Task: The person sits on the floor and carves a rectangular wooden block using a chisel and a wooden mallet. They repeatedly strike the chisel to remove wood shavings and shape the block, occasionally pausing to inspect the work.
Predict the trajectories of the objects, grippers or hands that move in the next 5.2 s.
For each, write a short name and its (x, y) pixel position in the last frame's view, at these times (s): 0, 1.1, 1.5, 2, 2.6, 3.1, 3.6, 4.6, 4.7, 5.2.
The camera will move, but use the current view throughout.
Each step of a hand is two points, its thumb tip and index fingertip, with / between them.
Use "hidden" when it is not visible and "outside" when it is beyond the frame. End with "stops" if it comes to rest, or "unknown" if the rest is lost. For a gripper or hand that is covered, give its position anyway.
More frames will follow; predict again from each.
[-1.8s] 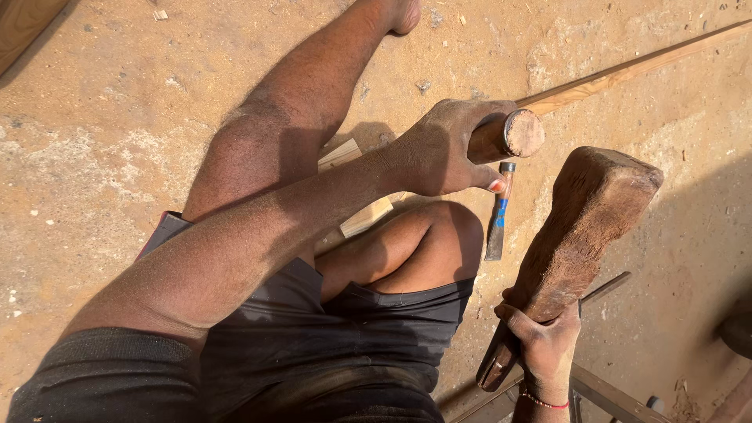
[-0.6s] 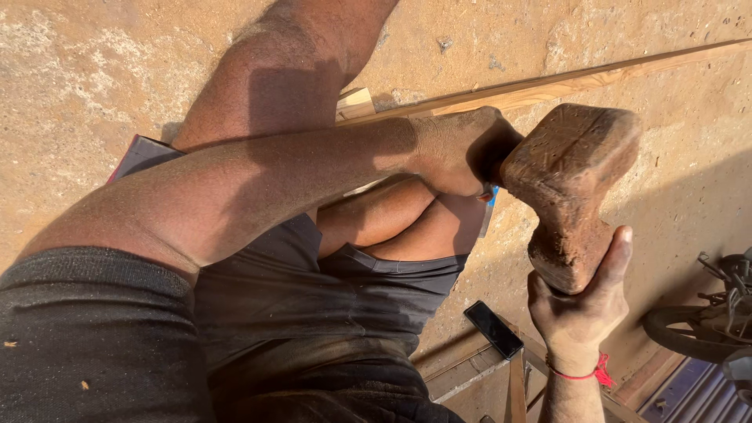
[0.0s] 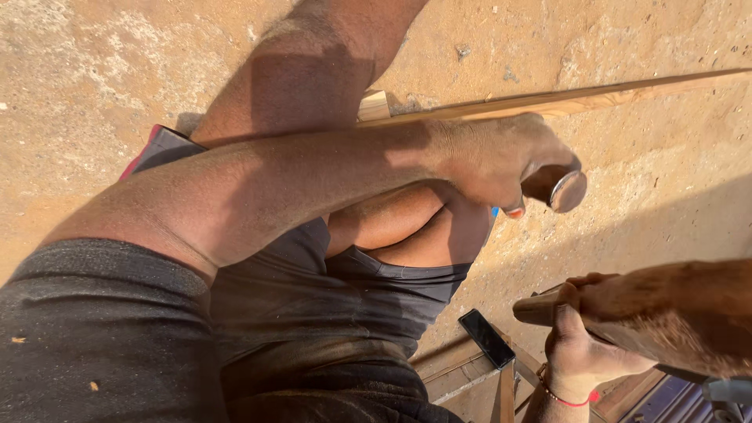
wooden mallet: (658, 315) (509, 277) (420, 306) (477, 286) stops
narrow chisel with wooden handle: (544, 183) (517, 118) (552, 169) (517, 237) (493, 255) (492, 270) stops
long wooden plank with mortises: (558, 101) (558, 101) (558, 101) (558, 101) (505, 76) (472, 61) (483, 73) (510, 123) (529, 124) (562, 124)
left hand: (528, 216)/(578, 180) (554, 187)/(560, 138) (620, 251)/(627, 219) (455, 154)/(475, 72) unknown
right hand: (561, 287)/(644, 279) (483, 308)/(529, 283) (435, 286)/(456, 274) (519, 259)/(520, 256) (482, 221)/(496, 213) (377, 95)/(373, 96) (373, 87)/(373, 84) (402, 143)/(400, 123) (405, 149)/(407, 123) (410, 185)/(440, 137)

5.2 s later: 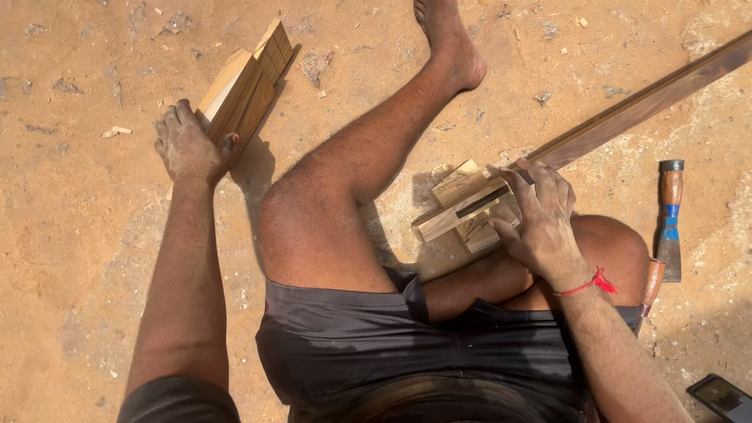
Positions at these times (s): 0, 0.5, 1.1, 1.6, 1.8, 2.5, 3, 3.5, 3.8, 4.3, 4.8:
long wooden plank with mortises: (635, 108) (647, 131) stops
wide wooden block with tenons: (241, 96) outside (460, 124) (539, 150) (543, 145) (646, 199) (682, 170) (602, 317) (609, 300) (617, 262) (601, 200)
left hand: (232, 145)/(182, 114) (211, 76)/(176, 37) (360, 155)/(330, 44) (440, 149)/(397, 85) (438, 152)/(393, 97) (486, 204)/(456, 155) (441, 128)/(389, 74) (498, 236)/(509, 235) (495, 237)/(512, 233) (487, 222)/(513, 221) (449, 217)/(455, 247)
right hand: (497, 225)/(505, 173) (537, 218)/(506, 198) (493, 238)/(504, 163) (640, 233)/(665, 207) (668, 273)/(680, 257) (654, 285)/(668, 269) (647, 282)/(656, 258) outside/(728, 339) outside/(747, 323) outside outside/(709, 136)

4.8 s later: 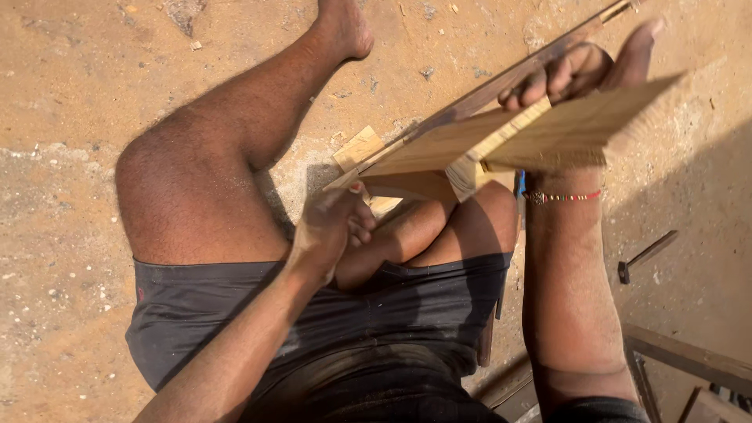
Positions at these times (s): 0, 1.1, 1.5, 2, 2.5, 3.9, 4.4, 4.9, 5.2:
wooden mallet: (485, 341) (485, 341) (532, 282) outside outside hidden (627, 106) (652, 181) (666, 222)
long wooden plank with mortises: (499, 85) (499, 85) (499, 85) (499, 85) (499, 85) (499, 85) (499, 85) (469, 135) (483, 123)
wide wooden block with tenons: (493, 143) (440, 120) (430, 119) (415, 121) (420, 119) (416, 120) (406, 124) (395, 106) (371, 87)
left hand: (362, 179)/(370, 209) (444, 144)/(425, 124) (438, 137)/(418, 106) (418, 137)/(403, 108) (424, 135)/(404, 109) (423, 134)/(400, 116) (415, 136)/(383, 123) (402, 119)/(371, 107) (372, 79)/(342, 66)
right hand: (663, 48)/(561, 86) (498, 260)/(512, 243) (488, 281)/(514, 251) (559, 169)/(677, 68) (573, 141)/(608, 78) unknown

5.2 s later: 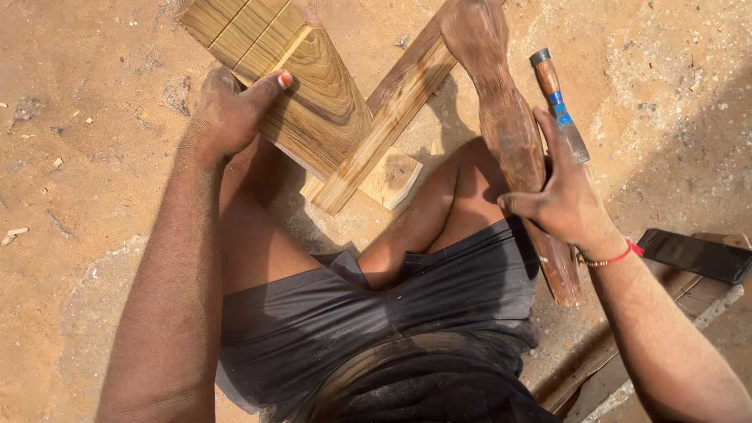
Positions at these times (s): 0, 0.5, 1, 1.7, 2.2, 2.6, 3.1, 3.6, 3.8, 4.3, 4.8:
wooden mallet: (511, 135) (510, 173) (535, 146) (541, 146) (553, 103) (580, 72) (505, 59) (429, 81) (517, 48) (481, 84) (570, 117)
long wooden plank with mortises: (417, 73) (427, 49) (442, 25) (423, 43) (444, 49) (457, 37) (435, 67) (478, 13) (445, 55) (436, 84) (436, 84)
wide wooden block with tenons: (300, 82) (327, 103) (409, 201) (390, 193) (364, 107) (360, 108) (355, 116) (362, 118) (361, 120) (251, 59) (152, 198)
left hand: (289, 76)/(269, 74) (347, 152)/(323, 120) (479, 259)/(471, 217) (457, 248)/(452, 200) (365, 164)/(324, 121) (364, 154)/(324, 137) (359, 165)/(316, 151) (360, 163)/(316, 148) (364, 163)/(320, 150) (231, 44)/(157, 15) unknown
right hand: (499, 201)/(540, 102) (493, 221)/(533, 152) (524, 192)/(539, 157) (544, 201)/(548, 168) (530, 169)/(509, 142) (510, 143)/(594, 84) (483, 105)/outside (448, 150)/(464, 66) (475, 95)/outside (473, 149)/(514, 65) (560, 171)/(602, 106)

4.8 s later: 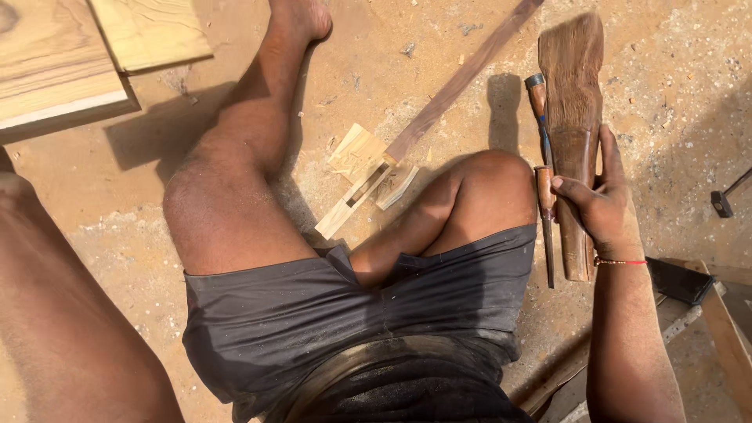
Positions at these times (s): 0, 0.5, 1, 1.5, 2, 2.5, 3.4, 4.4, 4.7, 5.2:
wooden mallet: (572, 135) (508, 132) stops
wide chisel with blue tape: (542, 123) (542, 123) (542, 123) (542, 105) (555, 100) (341, 167) (300, 142) (310, 149) (305, 145) (310, 167)
long wooden plank with mortises: (470, 73) (470, 73) (470, 73) (448, 61) (435, 63) stops
wide wooden block with tenons: (151, 148) (101, 197) (137, 199) (169, 201) stops
right hand: (556, 187)/(604, 129) (519, 220)/(534, 196) (557, 183)/(559, 180) (539, 143)/(556, 131) (560, 128)/(577, 120) (416, 193)/(436, 168) (389, 210)/(404, 188) (388, 212)/(403, 188) (389, 210)/(400, 181) (566, 197)/(581, 180)

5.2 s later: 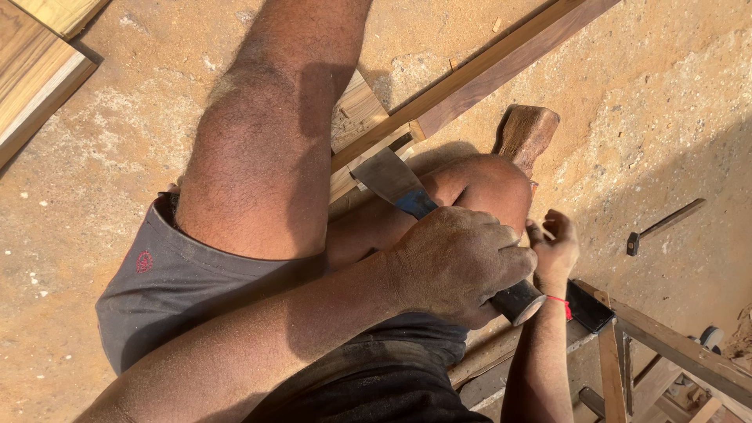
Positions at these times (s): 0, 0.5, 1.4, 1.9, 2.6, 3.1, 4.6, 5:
wooden mallet: (524, 141) (524, 141) (524, 141) (642, 220) (701, 384) (691, 369) (542, 215) (725, 326)
wide chisel with blue tape: (435, 223) (440, 223) (438, 222) (439, 223) (444, 237) (440, 237) hidden (438, 176)
left hand: (502, 305)/(516, 267) (509, 307)/(527, 268) (514, 314)/(532, 264) (516, 290)/(525, 250) (510, 313)/(535, 272) (510, 314)/(530, 271) (514, 232)/(497, 207) (467, 199)/(453, 180)
right hand: (530, 225)/(548, 213) (505, 254)/(503, 238) (501, 244)/(489, 231) (587, 267)/(596, 238) (597, 360)/(690, 319) (572, 342)/(673, 303) (539, 294)/(633, 268) (583, 324)/(701, 302)

